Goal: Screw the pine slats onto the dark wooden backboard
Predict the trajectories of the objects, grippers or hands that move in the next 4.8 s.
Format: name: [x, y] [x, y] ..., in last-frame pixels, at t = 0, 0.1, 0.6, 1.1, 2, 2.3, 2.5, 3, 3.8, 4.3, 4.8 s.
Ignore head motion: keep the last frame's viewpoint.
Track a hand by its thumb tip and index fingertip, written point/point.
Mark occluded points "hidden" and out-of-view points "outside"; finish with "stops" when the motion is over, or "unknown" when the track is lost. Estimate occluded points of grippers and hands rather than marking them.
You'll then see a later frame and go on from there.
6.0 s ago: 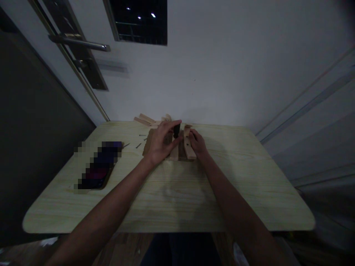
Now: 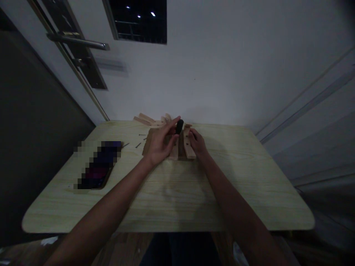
left hand: [180, 138]/[180, 119] [180, 138]/[181, 121] [182, 138]/[181, 121] [179, 138]/[177, 118] [179, 137]/[174, 115] [178, 138]/[177, 117] [181, 138]/[178, 120] [179, 136]/[176, 116] [178, 136]/[175, 114] [181, 137]/[177, 118] [178, 135]/[170, 112]

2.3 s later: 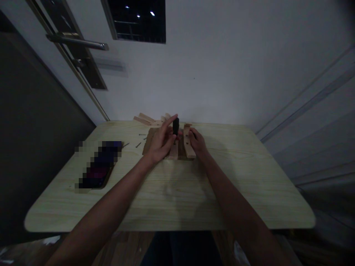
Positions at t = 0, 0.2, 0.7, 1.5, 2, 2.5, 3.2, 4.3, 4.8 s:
left hand: [178, 137]/[176, 116] [181, 137]/[178, 119] [178, 136]/[176, 116] [178, 136]/[174, 114] [181, 137]/[177, 117] [178, 135]/[170, 112] [180, 137]/[176, 117] [180, 135]/[176, 115] [182, 138]/[179, 119]

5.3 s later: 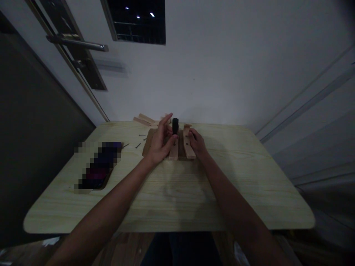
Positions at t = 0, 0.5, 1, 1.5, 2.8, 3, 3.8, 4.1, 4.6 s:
left hand: [179, 137]/[172, 115] [181, 138]/[177, 121] [178, 137]/[175, 117] [180, 137]/[176, 121] [179, 137]/[176, 117] [178, 137]/[176, 119] [179, 138]/[168, 113] [179, 138]/[177, 119] [179, 135]/[173, 120]

